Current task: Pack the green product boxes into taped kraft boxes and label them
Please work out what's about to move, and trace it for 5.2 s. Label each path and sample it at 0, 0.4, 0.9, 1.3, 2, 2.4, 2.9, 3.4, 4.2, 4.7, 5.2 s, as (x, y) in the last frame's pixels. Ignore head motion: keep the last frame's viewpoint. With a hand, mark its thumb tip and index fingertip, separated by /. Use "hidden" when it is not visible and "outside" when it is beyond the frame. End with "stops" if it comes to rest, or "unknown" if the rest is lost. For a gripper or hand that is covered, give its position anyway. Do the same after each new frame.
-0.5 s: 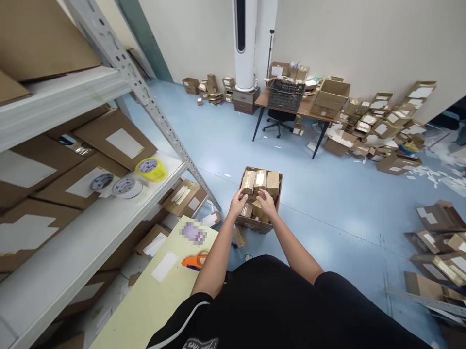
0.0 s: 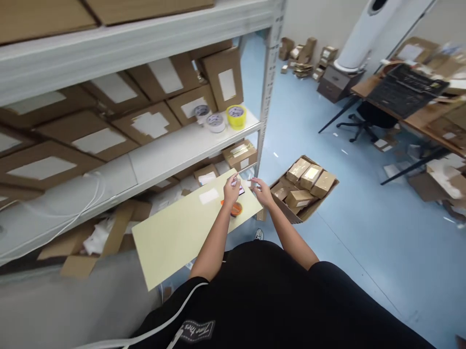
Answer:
orange and blue tape dispenser: (234, 208) (229, 209) (230, 208) (216, 209) (168, 215) (178, 187) (187, 148) stops
left hand: (240, 179)/(239, 174) (204, 211)/(206, 208) (187, 223)/(191, 220) (158, 216)/(164, 211) (104, 218)/(118, 217) (100, 209)/(38, 200) (125, 207)/(106, 196) (139, 260)/(133, 252) outside outside outside
right hand: (254, 187)/(250, 180) (231, 208)/(230, 208) (226, 214)/(229, 210) unknown

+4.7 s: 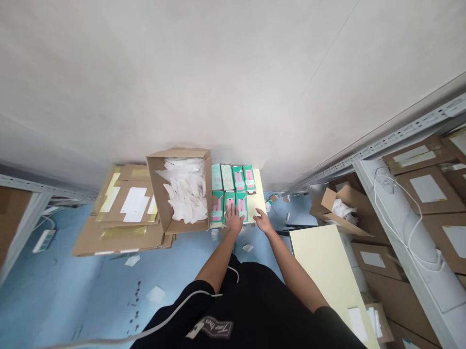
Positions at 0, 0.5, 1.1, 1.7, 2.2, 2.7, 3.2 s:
green product box: (241, 205) (246, 206) (286, 216) (362, 301) (357, 289) (349, 276) (351, 277)
left hand: (244, 215)/(238, 205) (245, 220)/(243, 212) (281, 225)/(281, 214) (358, 299)/(361, 290) (355, 290)/(367, 280) (350, 278)/(355, 271) (361, 274)/(360, 272)
right hand: (253, 214)/(254, 209) (245, 213)/(245, 211) (287, 227)/(289, 221) (368, 312)/(364, 310) (353, 294)/(360, 293) (337, 278)/(347, 280) (346, 281)/(351, 281)

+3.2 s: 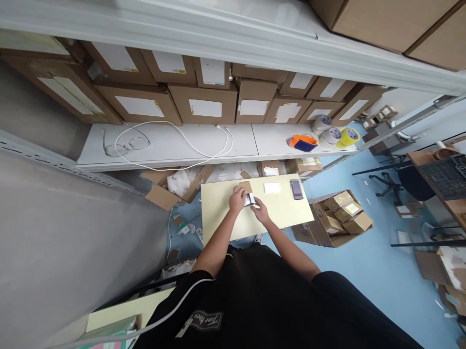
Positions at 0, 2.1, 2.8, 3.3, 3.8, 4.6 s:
green product box: (248, 200) (248, 201) (266, 215) stops
white tumbler with metal lid: hidden (267, 184) (275, 182) (272, 184) (276, 176) (269, 181)
left hand: (245, 193)/(245, 190) (249, 211)/(244, 190) (280, 190)/(269, 166) (285, 180)/(266, 157) (287, 170)/(258, 141) (275, 178)/(263, 152)
right hand: (251, 206)/(252, 198) (269, 185)/(270, 170) (280, 183)/(284, 154) (277, 200)/(282, 161) (280, 198)/(282, 161) (268, 198)/(273, 165)

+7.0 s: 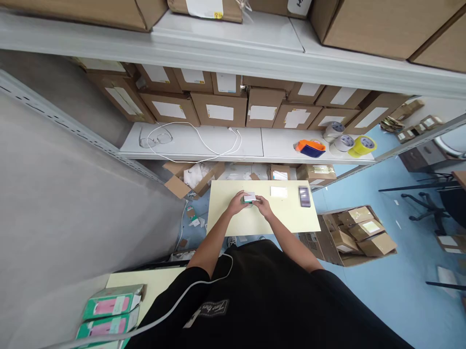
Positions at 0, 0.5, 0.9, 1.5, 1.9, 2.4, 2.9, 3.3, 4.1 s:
orange and blue tape dispenser: (311, 148) (311, 148) (311, 148) (311, 148) (311, 148) (306, 147) (291, 153) (283, 199) (304, 218)
green product box: (250, 200) (249, 199) (249, 198) (221, 189) stops
right hand: (253, 201)/(253, 198) (252, 202)/(255, 200) (252, 200)/(253, 200) (221, 189)/(222, 188) (261, 183)/(263, 177) (309, 154)/(311, 144) (296, 162)/(295, 158) (289, 207)/(287, 204) (289, 230)/(288, 219)

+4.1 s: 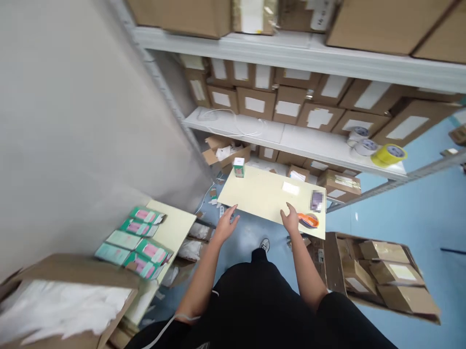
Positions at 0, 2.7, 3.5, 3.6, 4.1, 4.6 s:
foldable kraft carton with white labels: hidden outside (143, 308) (169, 283) (228, 210) (252, 191)
left hand: (238, 217)/(237, 206) outside outside/(111, 334) (137, 346)/(136, 303) (200, 234)/(206, 214) (230, 202)/(230, 194)

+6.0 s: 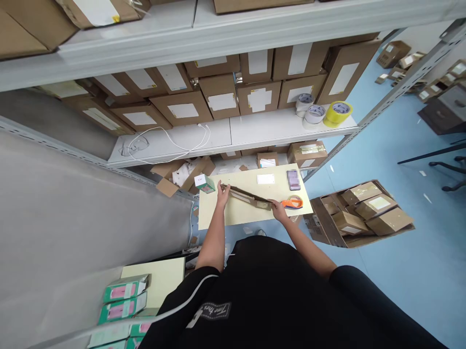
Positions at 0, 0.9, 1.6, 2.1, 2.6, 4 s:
orange and blue tape dispenser: (292, 203) (292, 203) (292, 203) (292, 203) (291, 201) (261, 199)
left hand: (230, 183)/(220, 179) (224, 206)/(223, 201) (237, 211)/(233, 204) (238, 208)/(232, 200) (242, 208)/(234, 198) (256, 204)/(249, 190)
right hand: (269, 204)/(265, 200) (260, 197)/(261, 195) (255, 208)/(255, 201) (258, 204)/(259, 194) (282, 200)/(283, 196) (261, 204)/(260, 197)

